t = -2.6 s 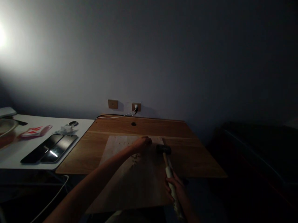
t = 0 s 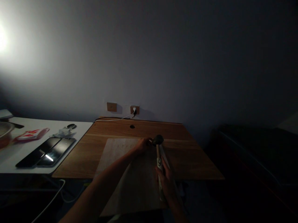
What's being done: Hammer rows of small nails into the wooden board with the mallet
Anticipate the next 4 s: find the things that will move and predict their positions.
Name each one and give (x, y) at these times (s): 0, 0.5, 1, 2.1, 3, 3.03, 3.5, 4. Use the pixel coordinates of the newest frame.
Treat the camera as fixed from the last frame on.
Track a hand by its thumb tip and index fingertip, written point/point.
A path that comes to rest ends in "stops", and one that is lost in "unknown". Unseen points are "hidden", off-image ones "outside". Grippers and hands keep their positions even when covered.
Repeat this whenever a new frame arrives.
rubber mallet with pale wrapped handle: hidden (166, 159) hidden (160, 159) (160, 159) (160, 159) (162, 161) (165, 167)
left hand: (149, 147)/(153, 142) (149, 148)/(153, 141) (150, 148)/(153, 141) (150, 147)/(153, 142) (150, 147)/(152, 142) (150, 147)/(152, 142) (149, 147)/(151, 140) (140, 159)/(142, 158)

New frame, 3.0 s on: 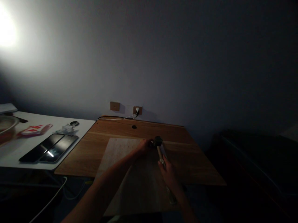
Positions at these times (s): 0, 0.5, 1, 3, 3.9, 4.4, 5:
rubber mallet with pale wrapped handle: (162, 162) (164, 163) (167, 169) (160, 161) (163, 170) stops
left hand: (152, 149)/(154, 143) (150, 149)/(154, 141) (142, 160)/(144, 159) (146, 147)/(150, 141) (134, 160)/(137, 159) (141, 150)/(146, 148) (140, 147)/(143, 146)
right hand: (159, 160)/(158, 154) (161, 161)/(160, 156) (163, 167)/(162, 161) (157, 160)/(157, 154) (159, 170)/(158, 162) stops

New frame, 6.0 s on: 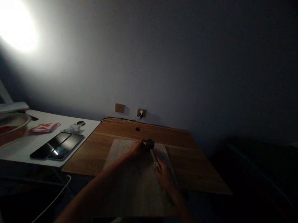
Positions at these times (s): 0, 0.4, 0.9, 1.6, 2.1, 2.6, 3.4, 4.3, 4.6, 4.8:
rubber mallet with pale wrapped handle: (156, 164) (163, 169) (160, 173) (153, 163) (151, 163) (154, 169) (156, 171) (148, 161) stops
left hand: (145, 150)/(146, 144) (146, 161)/(147, 162) (139, 148)/(142, 148) (138, 149)/(143, 142) (139, 150)/(143, 143) (134, 162)/(135, 163) (133, 148)/(136, 150) (133, 150)/(137, 148) (134, 150)/(138, 144) (134, 150)/(138, 142)
right hand: (154, 164)/(153, 156) (160, 167)/(159, 160) (158, 173)/(157, 165) (151, 163)/(150, 156) (148, 162)/(148, 156) (152, 170)/(151, 163) (152, 172)/(152, 166) (145, 162)/(144, 156) (143, 161)/(142, 154) (143, 161)/(142, 155)

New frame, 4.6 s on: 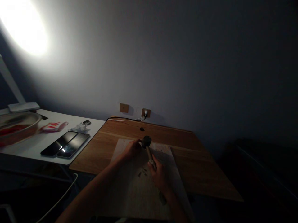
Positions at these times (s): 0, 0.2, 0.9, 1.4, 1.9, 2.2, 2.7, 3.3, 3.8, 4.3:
rubber mallet with pale wrapped handle: (152, 161) (151, 162) (159, 172) (159, 173) (155, 168) (147, 161) (150, 163) (156, 170) (155, 171) (149, 165)
left hand: (138, 149)/(143, 144) (139, 149)/(143, 142) (145, 168)/(147, 169) (133, 148)/(137, 148) (134, 149)/(138, 146) (134, 149)/(138, 143) (135, 152)/(138, 145) (143, 165)/(145, 167) (129, 148)/(133, 147) (130, 148)/(134, 145)
right hand: (149, 161)/(147, 154) (148, 162)/(147, 155) (157, 174)/(156, 165) (157, 173)/(156, 166) (152, 170)/(152, 162) (144, 161)/(144, 154) (147, 164)/(146, 156) (154, 173)/(153, 165) (154, 173)/(153, 165) (147, 167)/(147, 159)

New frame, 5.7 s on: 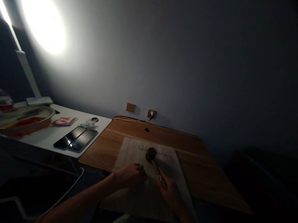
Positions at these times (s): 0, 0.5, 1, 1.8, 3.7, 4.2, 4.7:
rubber mallet with pale wrapped handle: (158, 173) (158, 175) (159, 175) (144, 158) (153, 179) stops
left hand: (144, 179)/(142, 180) (132, 146)/(136, 145) (131, 147)/(135, 146) (131, 147)/(134, 139) stops
right hand: (156, 177)/(156, 168) (157, 176)/(156, 169) (157, 177)/(156, 169) (141, 159)/(141, 151) unknown

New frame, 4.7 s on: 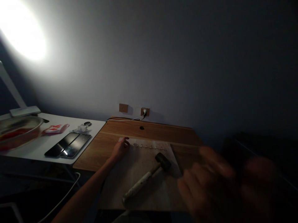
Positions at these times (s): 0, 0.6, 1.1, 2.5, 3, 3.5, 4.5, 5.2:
pale wooden board: (145, 172) (145, 172) (144, 171) (200, 167) (191, 167) (157, 163) (145, 172) (145, 172)
left hand: (127, 146)/(129, 139) (126, 146)/(128, 139) (109, 174)/(113, 167) (178, 189)/(179, 177) (168, 182)/(168, 174) (127, 169)/(131, 167) (128, 143)/(131, 145) (134, 144)/(135, 145)

